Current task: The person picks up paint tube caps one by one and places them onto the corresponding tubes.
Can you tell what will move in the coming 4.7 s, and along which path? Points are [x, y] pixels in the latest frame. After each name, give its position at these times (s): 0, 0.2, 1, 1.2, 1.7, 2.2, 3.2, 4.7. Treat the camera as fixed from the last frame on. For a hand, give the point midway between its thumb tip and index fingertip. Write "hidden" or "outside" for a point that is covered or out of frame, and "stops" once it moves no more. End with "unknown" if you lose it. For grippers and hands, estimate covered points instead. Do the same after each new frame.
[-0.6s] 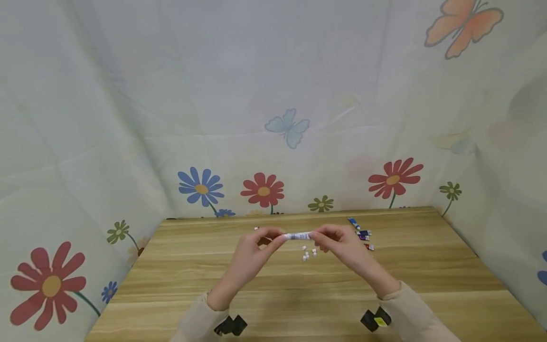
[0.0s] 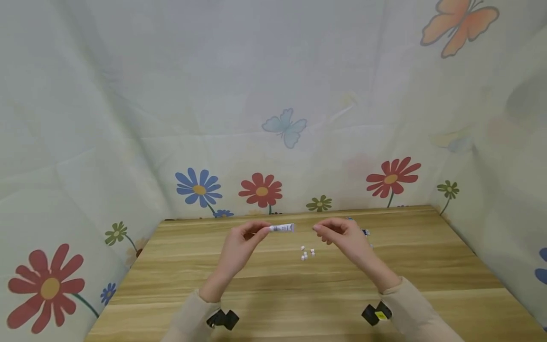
white paint tube: [282, 228] [275, 226] [262, 229] [262, 230] [265, 235] stops
left hand: [266, 227] [261, 225] [249, 225] [250, 226] [253, 230] [251, 231] [251, 232] [248, 224]
right hand: [309, 227] [317, 221] [333, 223] [334, 223] [338, 226] [337, 231] [339, 239] [347, 252]

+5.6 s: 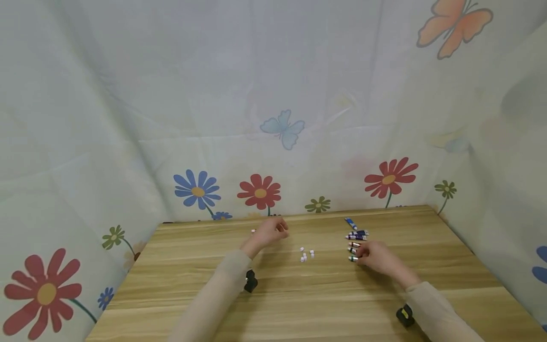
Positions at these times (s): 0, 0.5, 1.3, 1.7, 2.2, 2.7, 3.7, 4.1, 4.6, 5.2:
green paint tube: [356, 259] [355, 261] [356, 262] [356, 262] [357, 261] [353, 253] [321, 235] [316, 236] [312, 240] [310, 242]
small white tube cap: [302, 249] [302, 249] [301, 250] hidden hidden hidden [288, 228] [293, 231] [298, 235] [296, 237]
left hand: [283, 230] [297, 242] [296, 247] [287, 243] [277, 231] [273, 227] [284, 227] [289, 230] [293, 233] [292, 235]
right hand: [349, 258] [349, 259] [349, 260] [350, 262] [350, 261] [345, 252] [311, 236] [306, 236] [301, 239] [298, 240]

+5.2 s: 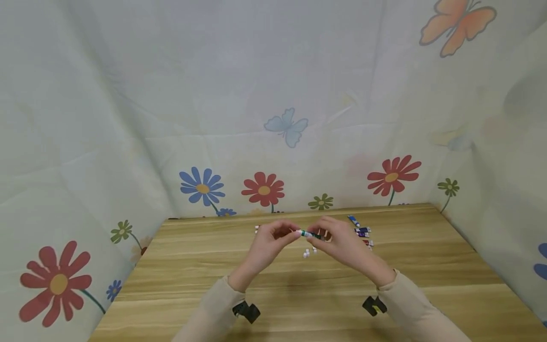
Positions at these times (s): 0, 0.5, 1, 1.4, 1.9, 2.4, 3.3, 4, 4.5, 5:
green paint tube: [313, 236] [312, 234] [313, 236] [312, 238] [313, 241] [313, 241] [309, 243] [307, 243] [304, 239] [301, 241]
left hand: [295, 231] [296, 231] [291, 230] [292, 237] [295, 240] [295, 241] [294, 242] [293, 242] [288, 237] [286, 236]

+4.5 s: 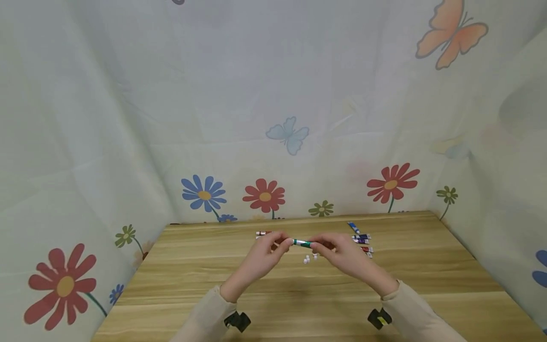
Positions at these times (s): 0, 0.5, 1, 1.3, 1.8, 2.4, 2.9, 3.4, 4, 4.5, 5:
green paint tube: [303, 244] [301, 246] [300, 240] [300, 241] [298, 242] [302, 239] [301, 240] [289, 232] [273, 231] [267, 240] [265, 243]
small white tube cap: [292, 241] [290, 241] [287, 237] [287, 237] [285, 236] [291, 239] [289, 239] [275, 233] [261, 231] hidden hidden
left hand: [288, 241] [286, 241] [283, 236] [283, 237] [283, 237] [287, 240] [284, 240] [272, 233] [258, 232] [253, 237] [252, 241]
right hand: [303, 243] [301, 246] [298, 241] [298, 243] [298, 244] [303, 240] [300, 240] [300, 235] [313, 233] [320, 233] [322, 233]

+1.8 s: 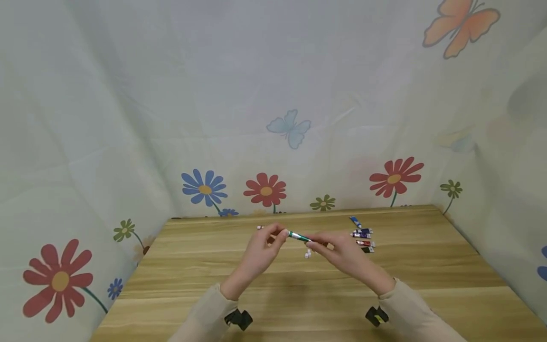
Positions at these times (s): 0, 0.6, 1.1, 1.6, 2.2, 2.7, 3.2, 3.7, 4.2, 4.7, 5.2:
green paint tube: [300, 237] [304, 235] [303, 235] [291, 227] [274, 227] [268, 235] stops
small white tube cap: [287, 232] [293, 235] [291, 235] [277, 228] [262, 227] hidden hidden hidden hidden hidden hidden
left hand: [285, 232] [288, 236] [286, 236] [274, 229] [259, 227] [255, 232] [253, 236] stops
right hand: [300, 240] [305, 236] [302, 236] [302, 231] [315, 228] [322, 229] [324, 229] [326, 228] [328, 228] [332, 229] [334, 231]

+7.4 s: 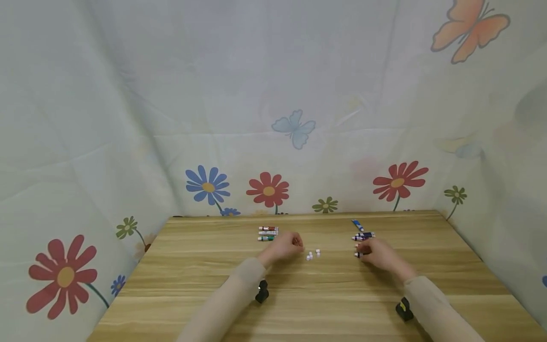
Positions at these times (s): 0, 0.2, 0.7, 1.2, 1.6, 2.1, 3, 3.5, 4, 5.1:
black paint tube: [360, 255] [360, 255] [361, 254] [360, 255] [360, 254] [360, 253] [344, 239] [324, 236] [320, 237] [314, 238]
small white tube cap: [308, 258] [308, 258] [308, 260] [308, 261] [308, 261] [298, 261] [288, 238] [293, 233] [302, 237] [302, 239]
left hand: [296, 247] [300, 250] [303, 255] [304, 260] [304, 262] [293, 260] [284, 237] [289, 233] [297, 237] [298, 238]
right hand: [351, 253] [351, 254] [351, 254] [351, 254] [350, 254] [350, 254] [330, 238] [312, 236] [308, 240] [304, 235]

